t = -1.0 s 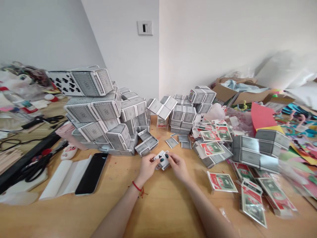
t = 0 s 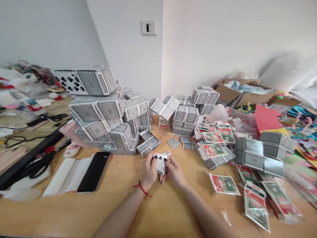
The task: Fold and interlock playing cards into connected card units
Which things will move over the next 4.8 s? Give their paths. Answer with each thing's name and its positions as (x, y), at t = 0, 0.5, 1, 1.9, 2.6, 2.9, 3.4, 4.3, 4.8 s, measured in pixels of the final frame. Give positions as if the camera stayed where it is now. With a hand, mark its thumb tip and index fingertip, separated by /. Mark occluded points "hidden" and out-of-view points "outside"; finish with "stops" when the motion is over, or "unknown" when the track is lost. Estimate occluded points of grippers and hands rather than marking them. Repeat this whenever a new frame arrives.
folded clubs playing card unit: (160, 163) (161, 163) (161, 164) (162, 168) (162, 167) (162, 162) (163, 158) (167, 157) (166, 159)
left hand: (156, 158)/(157, 162) (157, 158)/(160, 158) (158, 159)/(160, 158) (162, 161)/(162, 157) (161, 159)/(163, 163) (160, 156)/(162, 155) (159, 158)/(160, 148) (157, 158)/(157, 153) (167, 166)/(167, 166)
right hand: (165, 160)/(165, 162) (165, 160)/(163, 157) (166, 161)/(164, 160) (164, 163)/(159, 165) (164, 164)/(158, 163) (164, 161)/(163, 160) (168, 160)/(165, 160) (176, 153)/(174, 152) (171, 158)/(170, 150)

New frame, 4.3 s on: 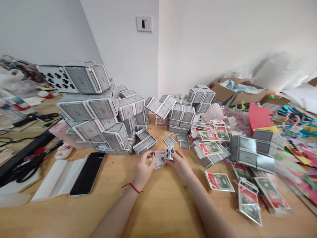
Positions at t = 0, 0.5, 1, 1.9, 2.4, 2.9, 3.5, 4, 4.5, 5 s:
left hand: (153, 158)/(153, 152) (164, 166)/(164, 165) (160, 166)/(160, 166) (158, 167)/(158, 168) (158, 168)/(158, 169) (159, 169)/(160, 169) (163, 168)/(164, 165) (165, 168)/(166, 155) (163, 169)/(163, 153) (157, 166)/(160, 152)
right hand: (172, 152)/(170, 151) (168, 158)/(167, 149) (164, 160)/(163, 152) (164, 160)/(164, 153) (163, 162)/(163, 153) (163, 161)/(162, 156) (165, 164)/(169, 148) (164, 168)/(165, 149) (166, 167)/(165, 151) (166, 159)/(162, 158)

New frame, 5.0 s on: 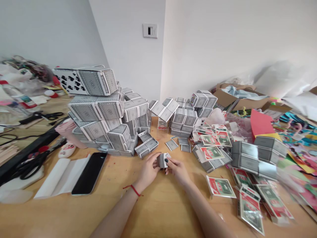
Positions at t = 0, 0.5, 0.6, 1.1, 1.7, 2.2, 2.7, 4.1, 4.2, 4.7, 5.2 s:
folded clubs playing card unit: (163, 161) (163, 161) (163, 161) (162, 159) (161, 164) (160, 164) (161, 172) (171, 143) stops
three of clubs playing card: hidden hidden hidden hidden (167, 158) (167, 158) (167, 158) (167, 159) (169, 158) (176, 150) (176, 150)
left hand: (159, 168)/(162, 154) (158, 169)/(163, 155) (158, 169)/(163, 154) (156, 167)/(161, 153) (157, 161)/(160, 159) (157, 158)/(158, 155) (159, 161)/(159, 163) (163, 169)/(162, 160) (163, 169)/(163, 160) (163, 169)/(162, 159) (160, 167)/(161, 159)
right hand: (168, 161)/(163, 161) (167, 161)/(167, 169) (168, 161)/(166, 169) (163, 165)/(161, 157) (166, 165)/(162, 160) (164, 166)/(161, 163) (163, 166)/(160, 170) (175, 156)/(176, 161) (178, 154)/(178, 159) (184, 151)/(184, 155) (184, 152)/(184, 154)

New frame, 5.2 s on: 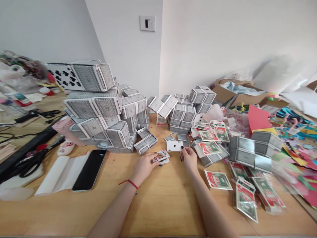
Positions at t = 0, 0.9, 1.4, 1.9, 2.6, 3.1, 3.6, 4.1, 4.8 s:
three of clubs playing card: (175, 145) (169, 152) (168, 154) (168, 156) (168, 155) (169, 156) (170, 155) (168, 155) (167, 156)
left hand: (159, 163)/(160, 155) (157, 160)/(165, 161) (158, 156)/(159, 154) (159, 156)/(160, 155) (160, 157)/(160, 154) (159, 158)/(160, 154) (158, 157)/(161, 155) (159, 158)/(161, 155) (156, 156)/(155, 160)
right hand: (182, 147)/(182, 150) (172, 153)/(173, 159) (169, 157)/(168, 156) (168, 157)/(168, 159) (167, 157)/(166, 161) (167, 157)/(166, 161) (169, 155)/(166, 158) (167, 157)/(165, 160) (164, 159)/(162, 158)

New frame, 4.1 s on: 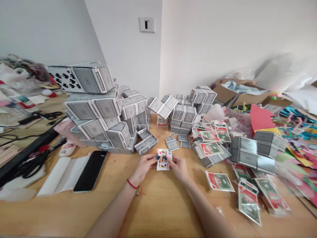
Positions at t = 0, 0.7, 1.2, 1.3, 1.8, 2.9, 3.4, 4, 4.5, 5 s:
left hand: (160, 159)/(162, 156) (157, 157)/(156, 161) (156, 157)/(157, 165) (156, 157)/(157, 163) (162, 161)/(163, 160) (157, 158)/(159, 160) (156, 158)/(158, 160) (159, 159)/(160, 164) (160, 160)/(162, 158) (158, 158)/(160, 150)
right hand: (167, 158)/(166, 161) (165, 160)/(163, 159) (166, 158)/(162, 160) (167, 157)/(162, 158) (165, 160)/(163, 163) (164, 159)/(162, 160) (166, 158)/(162, 159) (166, 160)/(169, 162) (169, 158)/(166, 160) (167, 158)/(166, 149)

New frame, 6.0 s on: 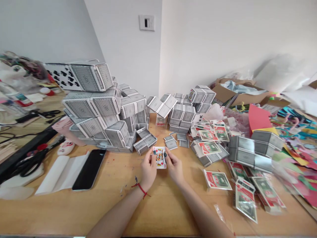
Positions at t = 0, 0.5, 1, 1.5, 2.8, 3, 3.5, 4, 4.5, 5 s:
jack of diamonds playing card: (159, 158) (161, 161) (161, 163) (160, 165) (161, 164) (161, 163) (163, 153) (161, 159) (158, 161) (158, 160)
left hand: (155, 155)/(153, 148) (156, 157)/(155, 153) (156, 157)/(157, 155) (156, 158)/(160, 157) (157, 157)/(157, 165) (160, 158)/(158, 166) (161, 157)/(158, 157) (158, 156)/(157, 158) (153, 153)/(152, 157) (153, 157)/(154, 157)
right hand: (165, 156)/(164, 148) (166, 155)/(163, 153) (166, 157)/(164, 156) (165, 157)/(165, 161) (161, 161)/(163, 165) (161, 163)/(163, 166) (168, 154)/(169, 156) (166, 155)/(164, 154) (161, 159)/(162, 160) (162, 158)/(163, 158)

